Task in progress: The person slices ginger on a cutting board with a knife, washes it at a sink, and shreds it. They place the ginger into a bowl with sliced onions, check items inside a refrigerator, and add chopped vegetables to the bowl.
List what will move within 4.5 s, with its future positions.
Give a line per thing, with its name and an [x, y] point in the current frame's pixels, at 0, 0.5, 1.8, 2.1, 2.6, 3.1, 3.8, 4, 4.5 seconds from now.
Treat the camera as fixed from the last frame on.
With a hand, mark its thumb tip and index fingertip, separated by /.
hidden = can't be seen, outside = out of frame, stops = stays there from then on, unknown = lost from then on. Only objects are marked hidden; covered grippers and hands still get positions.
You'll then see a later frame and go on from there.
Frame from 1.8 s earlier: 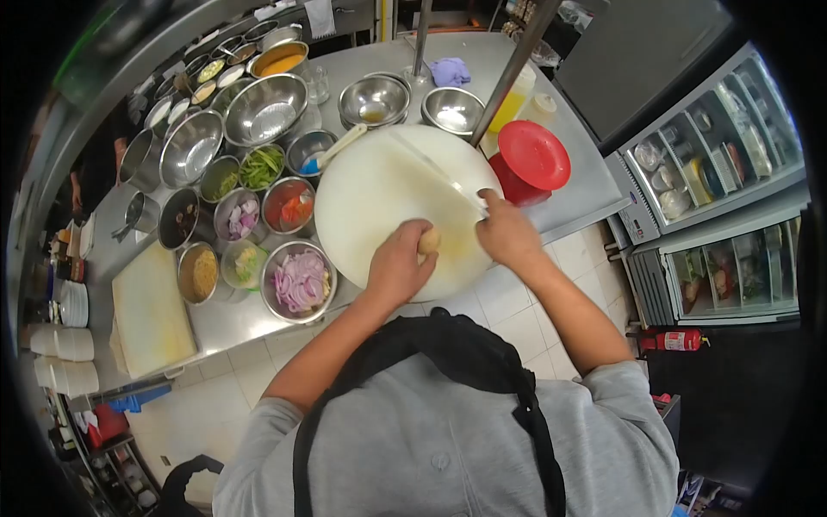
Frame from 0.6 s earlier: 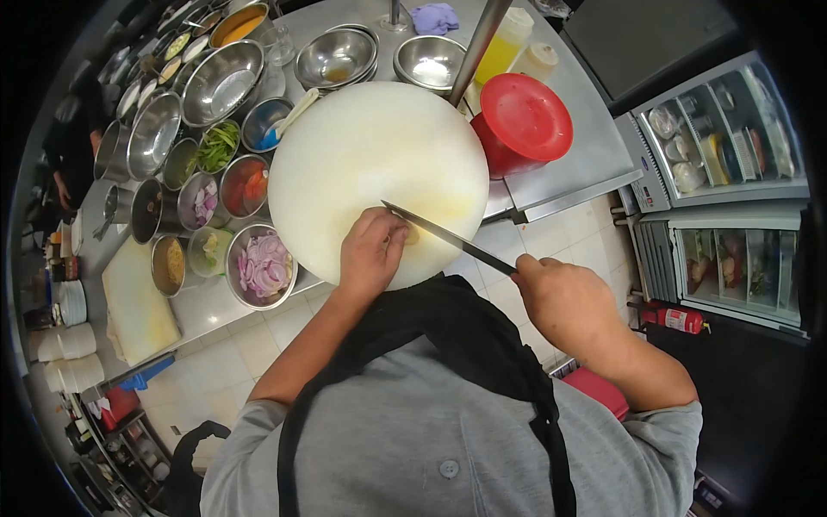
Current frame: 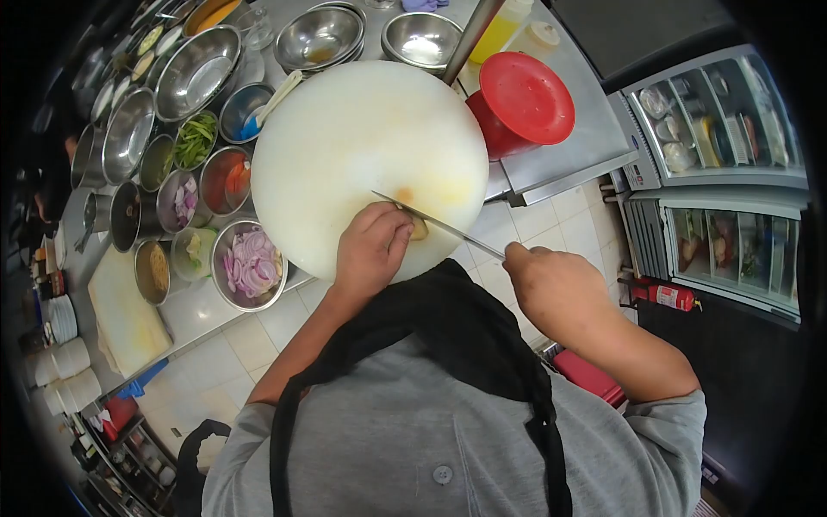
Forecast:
large kitchen knife: [445, 227] [464, 240] [441, 231] [433, 226] [441, 216] [444, 233] [418, 231] [426, 237] [420, 229]
left hand: [407, 224]/[403, 219] [408, 228]/[407, 222] [408, 228]/[406, 224] [408, 231]/[407, 228] [408, 230]/[406, 228] [409, 230]/[407, 226] [406, 238]/[402, 232] [398, 229]/[387, 219] [390, 239]/[390, 219]
right hand: [529, 277]/[525, 267] [554, 299]/[555, 291] [524, 283]/[521, 275] [520, 275]/[514, 268] [510, 260]/[520, 260] [528, 286]/[528, 280] [494, 284]/[495, 275] [492, 285]/[493, 278] [496, 279]/[497, 274]

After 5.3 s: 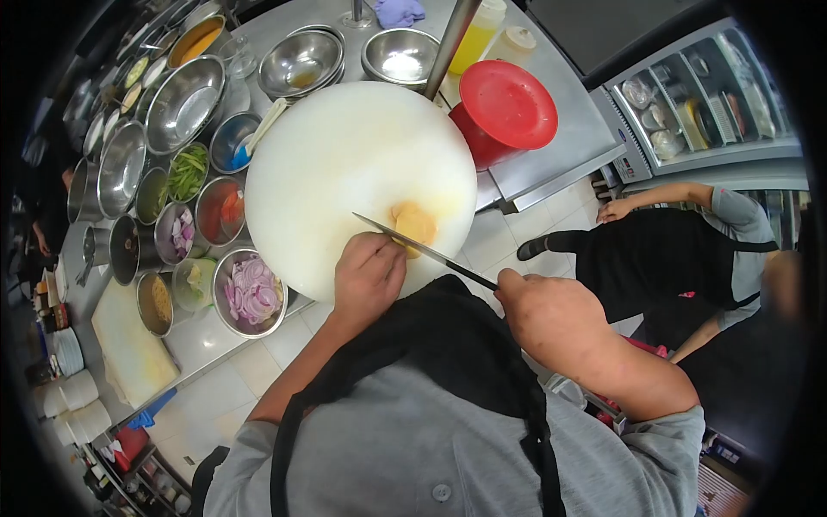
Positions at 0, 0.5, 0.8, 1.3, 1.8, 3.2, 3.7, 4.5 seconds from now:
large kitchen knife: [430, 253] [413, 249] [400, 249] [404, 246] [420, 254] [415, 254] [384, 247] [422, 268]
right hand: [521, 305]/[521, 295] [495, 298]/[495, 287] [473, 300]/[476, 291] [481, 294]/[482, 287] [513, 306]/[514, 297] [506, 310]/[508, 300] [457, 296]/[461, 289] [457, 297]/[461, 289]

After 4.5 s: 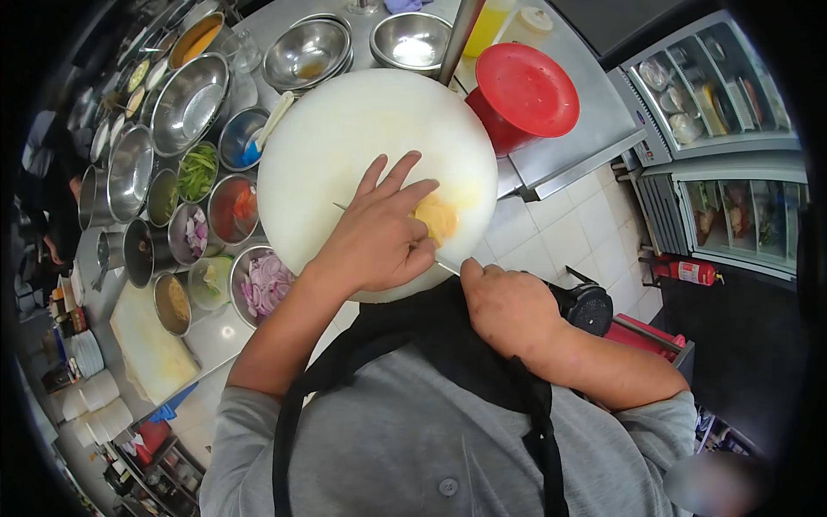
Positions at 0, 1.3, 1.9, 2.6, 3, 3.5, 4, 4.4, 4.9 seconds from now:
large kitchen knife: [442, 264] [407, 241] [433, 254] [428, 254] [414, 244] [423, 252] [435, 260] [424, 252] [407, 245]
left hand: [417, 245]/[420, 231] [408, 256]/[406, 244] [408, 257]/[409, 250] [406, 257]/[408, 250] [406, 256]/[409, 248] [402, 259]/[410, 252] [410, 259]/[414, 250] [409, 258]/[415, 247] [409, 260]/[414, 254]
right hand: [479, 294]/[482, 285] [489, 286]/[490, 278] [527, 307]/[527, 294] [522, 310]/[524, 299] [495, 289]/[496, 283] [514, 306]/[515, 295] [523, 312]/[530, 307] [516, 303]/[516, 292] [489, 293]/[489, 284]

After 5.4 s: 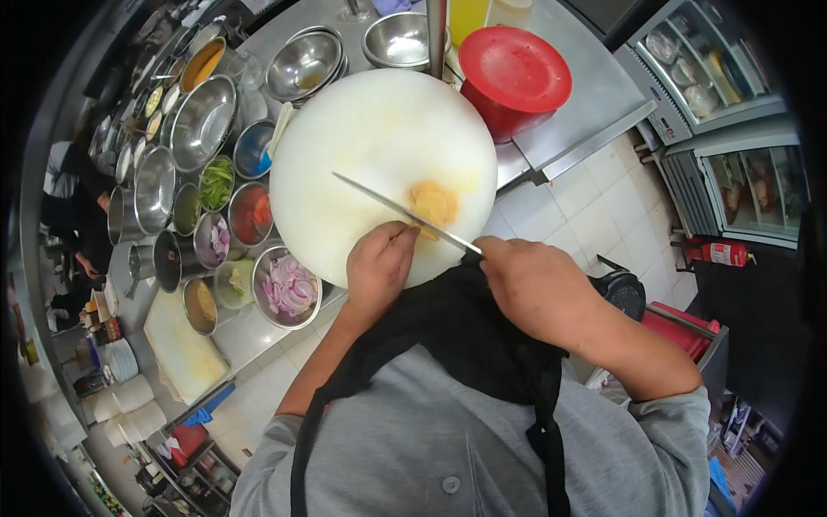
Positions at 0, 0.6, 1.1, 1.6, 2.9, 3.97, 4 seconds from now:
large kitchen knife: [412, 216] [409, 147] [429, 147] [429, 147] [429, 147] hidden hidden
peeled ginger: [432, 207] [449, 219] [402, 199] [683, 206] [638, 12] outside outside
left hand: [410, 242]/[414, 229] [461, 228]/[451, 201] [417, 192]/[404, 194] [686, 186]/[687, 195] outside/[632, 5] outside outside
right hand: [497, 270]/[497, 263] [473, 176]/[466, 166] [622, 241]/[631, 226] [711, 232]/[719, 219] [661, 9]/outside outside outside

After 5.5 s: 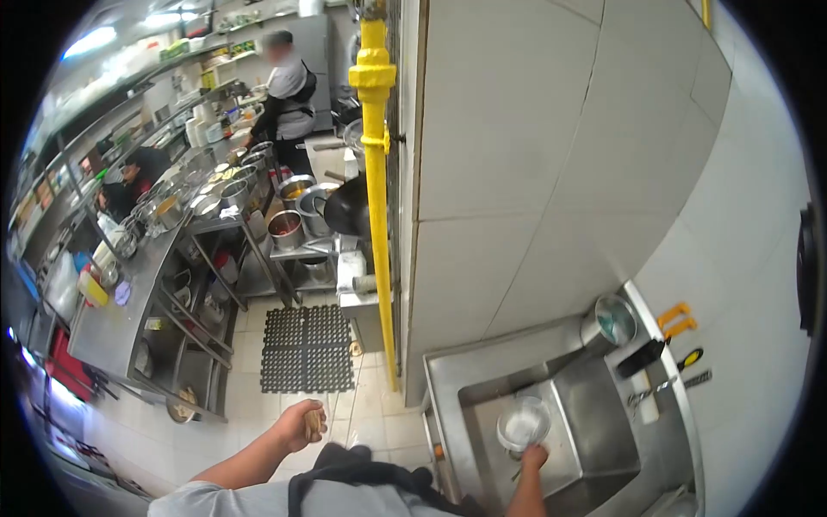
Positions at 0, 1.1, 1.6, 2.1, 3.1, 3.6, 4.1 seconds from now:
peeled ginger: [313, 421] hidden hidden hidden hidden [589, 414] hidden
left hand: [319, 408]/[317, 410] [603, 407]/[601, 408] [618, 393]/[622, 401] [606, 390]/[606, 401] [618, 386]/[619, 395] [606, 407]/[600, 412] [506, 443]/[514, 439]
right hand: [529, 443]/[529, 447] [625, 391]/[624, 384] [619, 392]/[615, 393] [623, 399]/[626, 392] [630, 395]/[633, 390] [629, 421]/[635, 412] [585, 444]/[597, 442]

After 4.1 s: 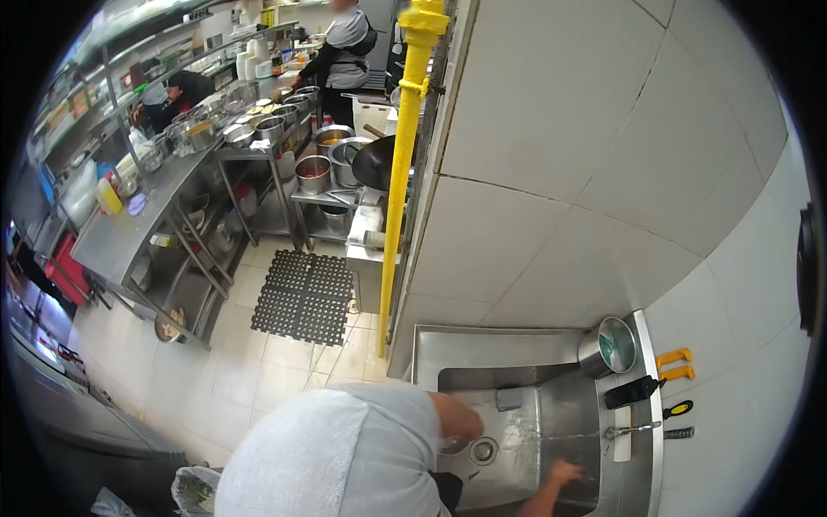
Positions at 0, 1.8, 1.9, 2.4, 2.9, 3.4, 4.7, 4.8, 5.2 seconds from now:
peeled ginger: hidden [64, 314] [63, 304] [63, 283] [63, 268] hidden [107, 191] [112, 186] [133, 157]
left hand: [473, 439]/[482, 438] [67, 313]/[67, 316] [87, 363]/[85, 365] [76, 355]/[76, 358] [64, 269]/[64, 269] [64, 300]/[63, 303] [110, 186]/[109, 189] [114, 183]/[114, 186] [133, 155]/[135, 156]
right hand: [551, 464]/[563, 466] [247, 376]/[260, 366] [147, 335]/[160, 339] [77, 288]/[86, 292] [85, 301]/[90, 305] [65, 235]/[69, 240] [96, 174]/[99, 174] [99, 172]/[103, 172] [113, 157]/[116, 158]

